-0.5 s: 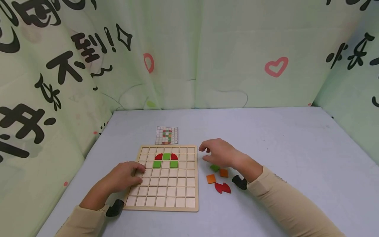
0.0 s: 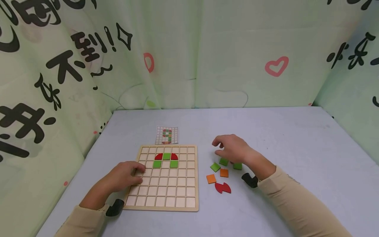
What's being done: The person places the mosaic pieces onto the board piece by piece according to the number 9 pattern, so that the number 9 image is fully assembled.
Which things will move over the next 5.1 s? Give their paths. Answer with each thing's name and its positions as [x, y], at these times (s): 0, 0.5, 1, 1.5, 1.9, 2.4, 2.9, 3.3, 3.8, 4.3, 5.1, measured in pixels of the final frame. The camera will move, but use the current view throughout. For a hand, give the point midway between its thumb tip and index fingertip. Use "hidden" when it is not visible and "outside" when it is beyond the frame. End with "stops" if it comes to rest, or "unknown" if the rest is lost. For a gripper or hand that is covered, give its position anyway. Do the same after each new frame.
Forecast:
green square tile: [224, 161] [224, 161] [224, 161] [224, 161] [224, 161] [221, 160] [220, 159] [219, 158] [217, 157] [211, 158] [200, 160]
right hand: [222, 149] [232, 151] [237, 157] [236, 157] [232, 159] [227, 158] [228, 157] [228, 156] [225, 155] [219, 157] [209, 159]

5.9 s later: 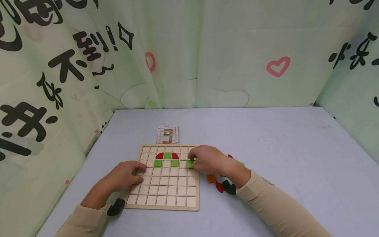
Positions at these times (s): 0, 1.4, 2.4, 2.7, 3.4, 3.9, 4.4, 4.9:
green square tile: [190, 163] [176, 170] stops
right hand: [198, 162] [185, 168] stops

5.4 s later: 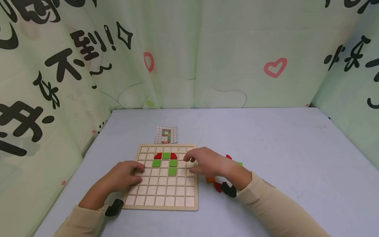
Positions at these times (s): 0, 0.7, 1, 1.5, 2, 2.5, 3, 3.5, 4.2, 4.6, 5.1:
green square tile: [215, 165] [215, 165] [214, 165] [213, 166] [212, 165] [211, 165] [210, 164] [207, 163] [197, 161] [190, 162] [182, 164]
right hand: [195, 165] [215, 162] [219, 164] [220, 164] [220, 163] [219, 163] [218, 163] [215, 161] [205, 160] [198, 160] [190, 163]

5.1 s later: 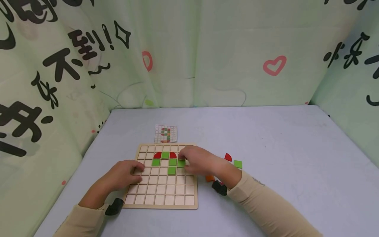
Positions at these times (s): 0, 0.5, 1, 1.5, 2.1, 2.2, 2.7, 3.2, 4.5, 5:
green square tile: [181, 163] [175, 166] [169, 168] [167, 169] [166, 170] [166, 170] [163, 170] stops
right hand: [190, 162] [183, 164] [176, 166] [174, 166] [173, 167] [173, 167] [171, 168] [171, 167] [171, 170] [172, 171]

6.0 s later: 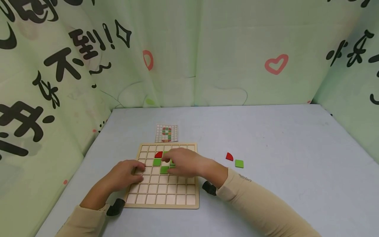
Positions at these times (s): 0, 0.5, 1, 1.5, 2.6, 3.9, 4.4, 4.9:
red quarter-circle tile: hidden [218, 185] [218, 185] [218, 185] [218, 184] [214, 173] [214, 171] [210, 166]
right hand: [174, 165] [188, 163] [204, 159] [214, 162] [222, 176] [221, 173] [222, 170] [220, 166]

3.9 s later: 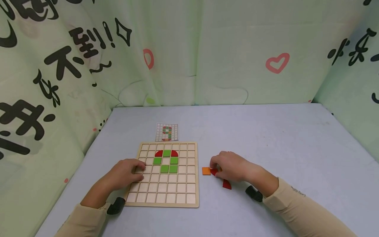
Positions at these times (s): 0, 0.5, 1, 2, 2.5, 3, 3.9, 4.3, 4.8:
red quarter-circle tile: [214, 172] [214, 170] [211, 165] [191, 162] [179, 163] [171, 165] [160, 165] [158, 167] [157, 168]
right hand: [221, 172] [223, 169] [220, 165] [200, 162] [188, 164] [180, 165] [170, 165] [169, 167] [168, 168]

